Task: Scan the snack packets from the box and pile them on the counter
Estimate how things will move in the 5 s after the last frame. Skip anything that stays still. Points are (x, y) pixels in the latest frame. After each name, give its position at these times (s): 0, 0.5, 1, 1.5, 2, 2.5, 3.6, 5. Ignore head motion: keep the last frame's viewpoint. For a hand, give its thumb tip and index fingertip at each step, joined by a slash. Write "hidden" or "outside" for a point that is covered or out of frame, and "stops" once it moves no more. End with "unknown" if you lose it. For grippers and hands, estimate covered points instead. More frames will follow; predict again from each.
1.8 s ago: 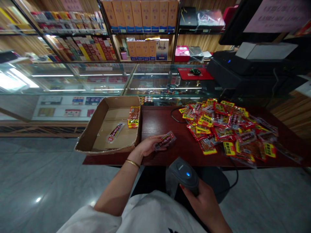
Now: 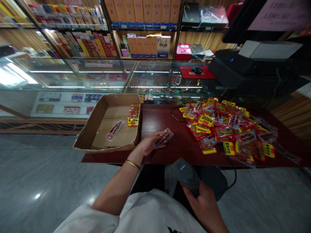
black handheld barcode scanner: (186, 176) (194, 175) (196, 174) (188, 176) (192, 175) (195, 174) (197, 168) (206, 170)
small clear snack packet: (163, 138) (175, 122) (178, 114) stops
small clear snack packet: (115, 131) (115, 131) (115, 131) (115, 128) (141, 116) (164, 136) (165, 139) (181, 115)
left hand: (162, 138)/(165, 133) (178, 124)/(174, 118) (162, 122)/(165, 114) (114, 133)/(112, 127) (143, 127)/(146, 117) (166, 142)/(168, 131) (165, 147)/(170, 135) (186, 121)/(182, 113)
right hand: (185, 185)/(182, 179) (192, 183)/(189, 176) (193, 183)/(193, 182) (186, 186)/(184, 181) (189, 185)/(188, 178) (193, 183)/(190, 177) (193, 176)/(191, 174) (200, 180)/(199, 179)

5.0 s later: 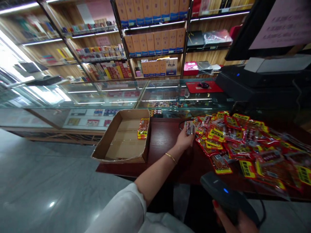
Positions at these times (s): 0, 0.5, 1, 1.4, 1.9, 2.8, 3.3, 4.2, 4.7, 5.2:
black handheld barcode scanner: (221, 194) (219, 194) (216, 194) (214, 194) (216, 197) (210, 190) (210, 189) (212, 190) (221, 193) (197, 189)
small clear snack packet: (190, 129) (186, 136) stops
yellow-ended spicy strip packet: (143, 126) (143, 126) (140, 125) (159, 134) (173, 161) (175, 161) (175, 161) (174, 152) (194, 133) (194, 133)
yellow-ended spicy strip packet: (143, 132) (143, 132) (143, 132) (143, 132) (143, 132) (143, 132) (143, 132) (143, 132) (143, 132) (150, 134)
left hand: (195, 135)/(191, 127) (142, 123)/(141, 121) (138, 127)/(137, 126) (152, 134)/(152, 127) (175, 161)/(175, 151) (176, 165)/(181, 148) (176, 165)/(182, 150) (178, 150)/(178, 143) (179, 131)/(182, 121) unknown

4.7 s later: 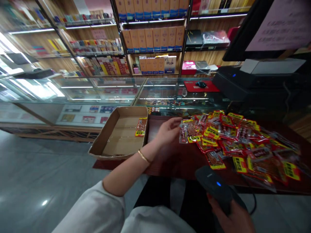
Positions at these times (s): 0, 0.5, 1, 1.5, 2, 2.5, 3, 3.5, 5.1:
black handheld barcode scanner: (215, 186) (194, 182) (202, 185) (200, 185) (195, 178) (196, 180) (203, 186) (204, 180) (156, 140)
yellow-ended spicy strip packet: (141, 127) (148, 130) (157, 133) (167, 158) (167, 159) (167, 159) (167, 159) (172, 151) hidden
right hand: (210, 198)/(209, 194) (191, 192)/(190, 187) (196, 194)/(196, 194) (196, 195)/(194, 192) (191, 187)/(191, 185) (192, 188)/(192, 185) (199, 196)/(199, 192) (200, 188)/(202, 182) (247, 121)/(262, 119)

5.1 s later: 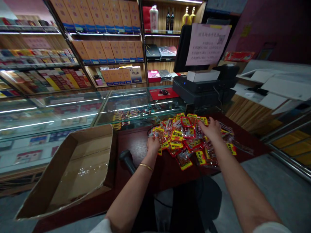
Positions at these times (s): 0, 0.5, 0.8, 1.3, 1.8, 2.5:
bunch of red and yellow snack packets: (179, 131) (179, 133) (180, 131) (178, 129) (146, 120) (80, 171)
right hand: (199, 122)/(208, 117) (191, 130)/(194, 123) (189, 128)/(191, 124) (186, 125)/(188, 120) (154, 113)/(156, 103) (78, 148)/(82, 141)

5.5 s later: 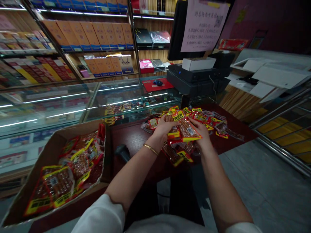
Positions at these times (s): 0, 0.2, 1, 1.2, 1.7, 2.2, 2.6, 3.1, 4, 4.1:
bunch of red and yellow snack packets: (180, 129) (177, 125) (83, 162) (78, 160) stops
bunch of red and yellow snack packets: hidden hidden (156, 127) (156, 127) (166, 119) (169, 118) (170, 119) (169, 125) (173, 120) (167, 116)
left hand: (184, 121)/(174, 114) (175, 115)/(166, 107) (64, 167)/(59, 159) (50, 160)/(43, 153) (153, 124)/(154, 118) (156, 114)/(156, 115) (158, 123)/(154, 121) (164, 135)/(157, 116) (168, 127)/(165, 112) (160, 124)/(157, 108)
right hand: (186, 122)/(185, 118) (179, 116)/(179, 110) (71, 144)/(75, 136) (77, 143)/(66, 134) (172, 119)/(175, 111) (172, 123)/(174, 113) (174, 112)/(178, 109) (169, 118)/(173, 115) (167, 113)/(168, 105) (159, 108)/(160, 99)

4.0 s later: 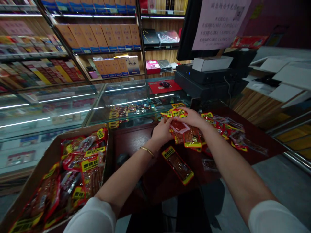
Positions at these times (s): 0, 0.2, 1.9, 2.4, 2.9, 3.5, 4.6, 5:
bunch of red and yellow snack packets: (181, 127) (175, 122) (80, 162) (83, 150) stops
bunch of red and yellow snack packets: hidden hidden (198, 130) (198, 130) (204, 130) (201, 129) (216, 118) (164, 100)
left hand: (175, 135)/(172, 118) (167, 133)/(164, 113) (50, 164)/(52, 160) (178, 145)/(175, 130) (205, 144)/(194, 120) (207, 146)/(203, 124) (216, 131)/(216, 111) (161, 120)/(150, 91)
right hand: (174, 119)/(176, 110) (166, 114)/(167, 104) (84, 136)/(89, 129) (218, 126)/(222, 121) unknown

